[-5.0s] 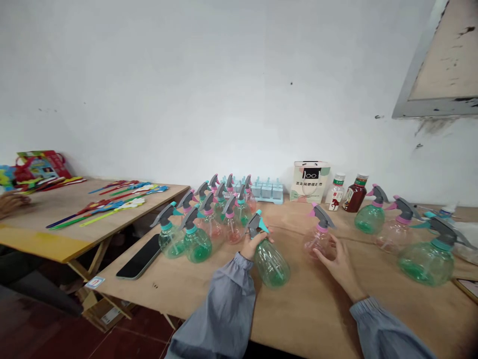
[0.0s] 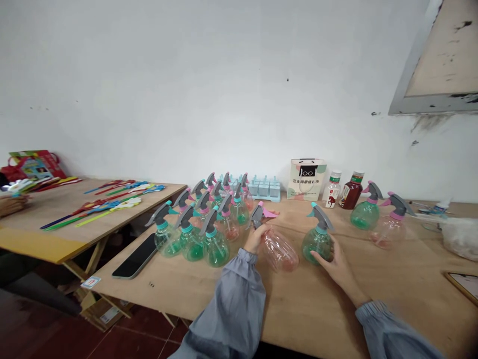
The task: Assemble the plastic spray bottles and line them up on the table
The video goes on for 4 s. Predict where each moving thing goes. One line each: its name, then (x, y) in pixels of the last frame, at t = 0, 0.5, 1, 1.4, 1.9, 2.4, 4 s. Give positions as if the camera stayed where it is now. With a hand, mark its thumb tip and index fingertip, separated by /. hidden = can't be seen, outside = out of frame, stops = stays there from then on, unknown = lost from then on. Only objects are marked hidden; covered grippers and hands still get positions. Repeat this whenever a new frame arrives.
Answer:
pink spray bottle: (278, 247) (272, 241) (267, 236) (263, 233) (264, 201) stops
green spray bottle with teal collar: (318, 242) (317, 243) (317, 243) (316, 244) (315, 246) (314, 245) (278, 259)
pink spray bottle: (389, 228) (389, 228) (389, 228) (389, 228) (389, 228) (389, 228) (318, 239)

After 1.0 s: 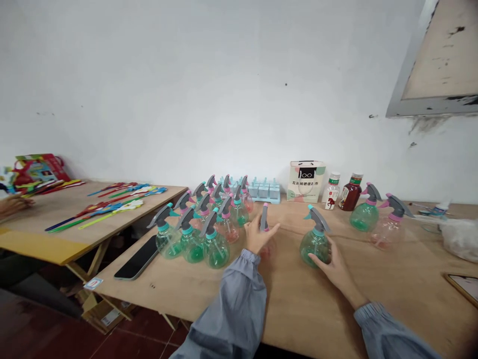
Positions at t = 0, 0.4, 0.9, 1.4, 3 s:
pink spray bottle: (266, 238) (262, 235) (264, 203) stops
green spray bottle with teal collar: (316, 244) (315, 246) (314, 247) (313, 247) (277, 260)
pink spray bottle: (388, 229) (388, 229) (388, 229) (388, 229) (317, 241)

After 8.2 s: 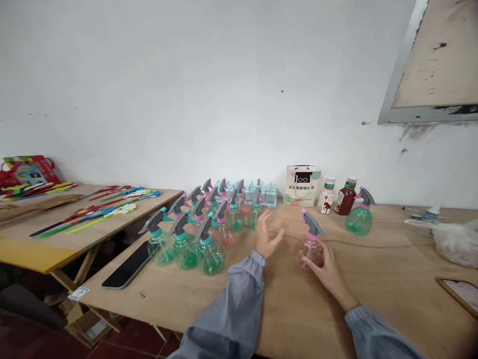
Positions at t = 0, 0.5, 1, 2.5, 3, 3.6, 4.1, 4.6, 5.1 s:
pink spray bottle: (310, 249) (271, 257) (267, 258) (273, 269) (267, 260) (260, 249) (256, 233) stops
green spray bottle with pink collar: (359, 217) (359, 217) hidden (314, 253) (314, 254) (313, 253) (314, 254) (310, 255) (305, 264)
left hand: (281, 230)/(268, 213) (277, 242)/(271, 221) (274, 237)/(270, 225) (273, 238)/(270, 238) unknown
right hand: (305, 256)/(313, 240) (345, 222)/(369, 219) unknown

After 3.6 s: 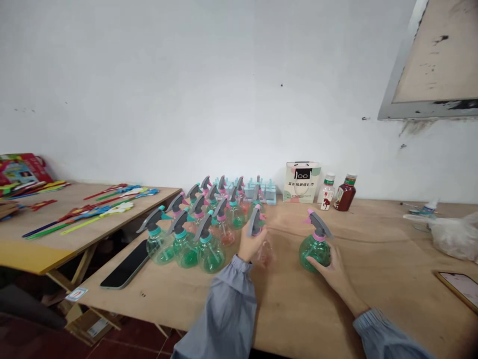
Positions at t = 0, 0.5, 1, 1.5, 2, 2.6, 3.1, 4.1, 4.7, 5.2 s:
pink spray bottle: (261, 246) (257, 230) (255, 228) (255, 227) (255, 227) (255, 227) (255, 228) stops
green spray bottle with pink collar: (314, 249) (315, 251) (311, 251) (306, 260) (302, 265) (300, 266) (299, 265) (357, 249) (360, 230) (362, 220)
left hand: (268, 226)/(266, 222) (263, 213)/(254, 205) (260, 229)/(252, 218) (261, 231)/(252, 217) (261, 231)/(252, 217) (261, 231)/(251, 217) (261, 231)/(251, 217) (261, 231)/(251, 217) (261, 231)/(252, 217) (264, 234)/(255, 218)
right hand: (310, 255)/(320, 241) (313, 247)/(323, 230) (303, 228)/(301, 222) (305, 227)/(298, 226) (303, 232)/(298, 230) (303, 234)/(298, 231) (300, 233)/(297, 229) (357, 217)/(356, 214) unknown

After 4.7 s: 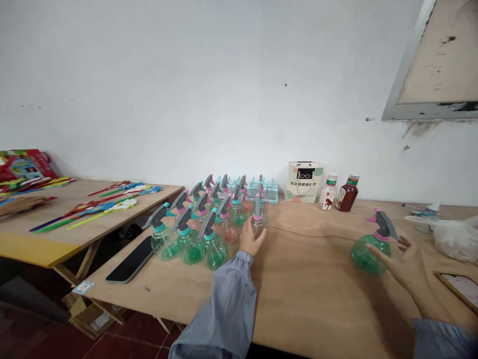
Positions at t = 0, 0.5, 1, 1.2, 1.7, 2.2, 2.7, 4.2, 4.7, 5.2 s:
green spray bottle with teal collar: (262, 205) (262, 205) (262, 205) (262, 205) (259, 205) (264, 222) (263, 229) stops
pink spray bottle: (258, 225) (261, 227) (267, 230) (282, 238) (298, 257) (306, 259) (303, 263) (297, 269) stops
green spray bottle with pink collar: (362, 230) (364, 220) (360, 213) stops
left hand: (264, 230)/(254, 215) (266, 232)/(257, 217) (273, 238)/(264, 219) (288, 249)/(278, 228) (268, 211)/(253, 197) (271, 222)/(260, 212) (273, 239)/(257, 221) stops

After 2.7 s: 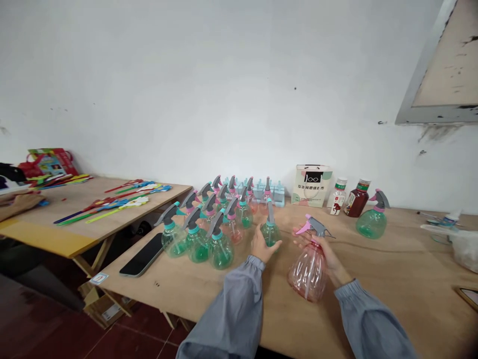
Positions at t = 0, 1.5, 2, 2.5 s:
right hand: (310, 234)/(301, 228) (305, 239)/(297, 233) (307, 238)/(301, 234) (310, 237)/(305, 236)

